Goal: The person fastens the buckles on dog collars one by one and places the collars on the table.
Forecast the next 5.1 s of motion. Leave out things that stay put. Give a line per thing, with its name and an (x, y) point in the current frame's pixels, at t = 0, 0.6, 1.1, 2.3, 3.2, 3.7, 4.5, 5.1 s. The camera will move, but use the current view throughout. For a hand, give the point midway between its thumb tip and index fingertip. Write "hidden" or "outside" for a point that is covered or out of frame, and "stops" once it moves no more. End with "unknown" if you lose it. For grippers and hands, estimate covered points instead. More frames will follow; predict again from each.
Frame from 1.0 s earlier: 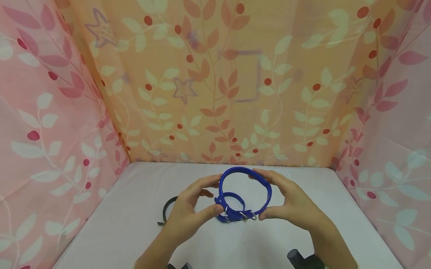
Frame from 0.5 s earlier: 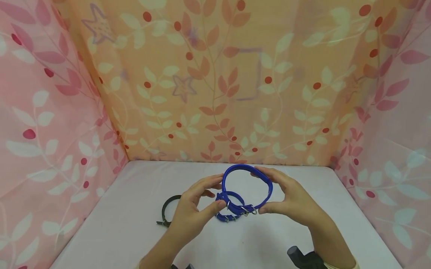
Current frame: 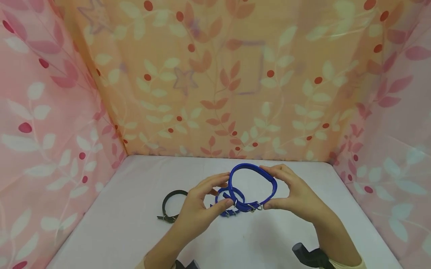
blue dog collar: (252, 188) (265, 194) (272, 195) (274, 193) (279, 200) stops
left hand: (231, 190) (248, 198) (255, 197) (260, 194) (266, 200) stops
right hand: (260, 187) (276, 194) (282, 197) (285, 195) (289, 206) stops

